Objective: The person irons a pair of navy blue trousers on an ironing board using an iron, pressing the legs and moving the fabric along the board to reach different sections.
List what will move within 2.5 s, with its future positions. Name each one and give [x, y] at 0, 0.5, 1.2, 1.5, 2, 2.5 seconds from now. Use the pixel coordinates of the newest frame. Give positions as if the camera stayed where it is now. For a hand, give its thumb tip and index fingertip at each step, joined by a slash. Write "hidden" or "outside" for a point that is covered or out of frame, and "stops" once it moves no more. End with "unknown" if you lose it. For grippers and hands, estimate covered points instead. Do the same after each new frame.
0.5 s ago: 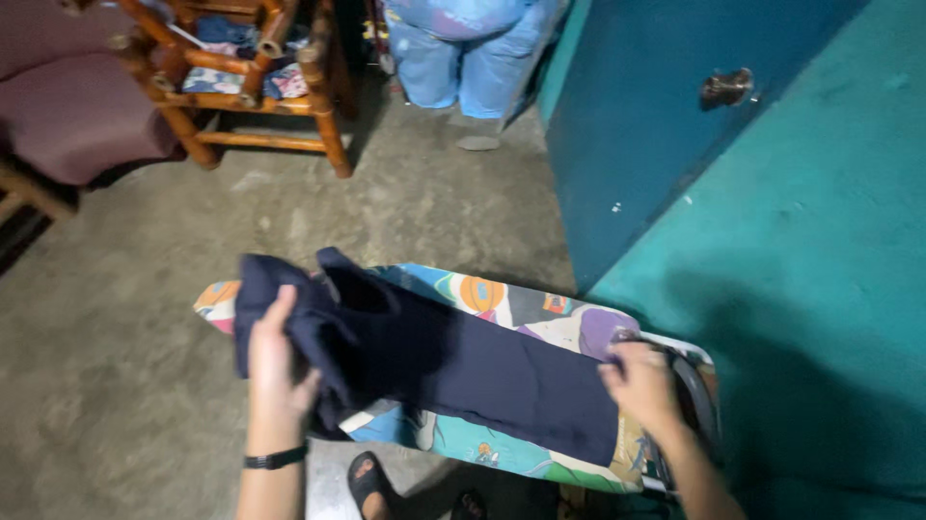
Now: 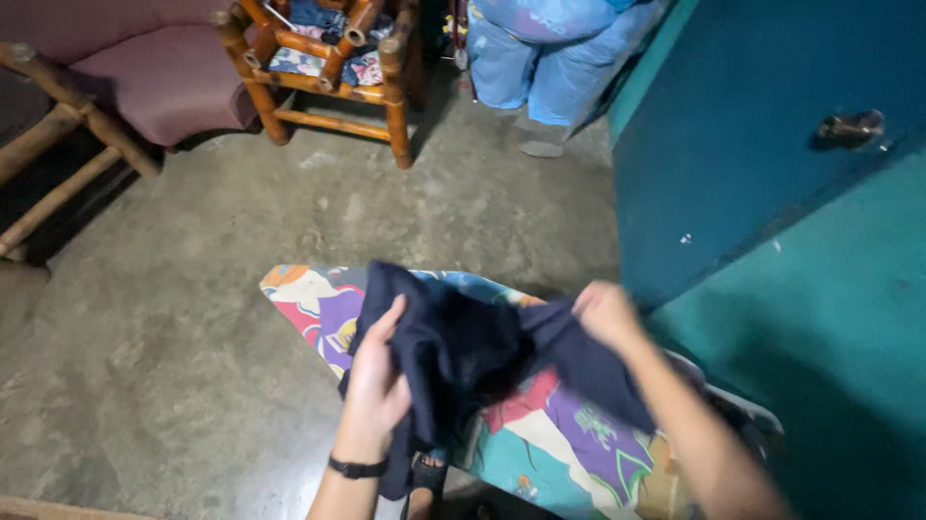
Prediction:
navy blue trousers: [470, 354] [470, 258] [425, 325] [449, 318] [426, 322] [466, 215]
left hand: [403, 298]/[428, 296] [396, 196]/[404, 190] [348, 288]/[354, 290] [355, 292]/[369, 303] [288, 237]/[298, 230] [305, 163]/[313, 164]
right hand: [588, 302]/[583, 307] [526, 306]/[529, 296] [511, 374]/[507, 365] [578, 447]/[579, 432] [596, 445]/[599, 440] [814, 294]/[834, 281]

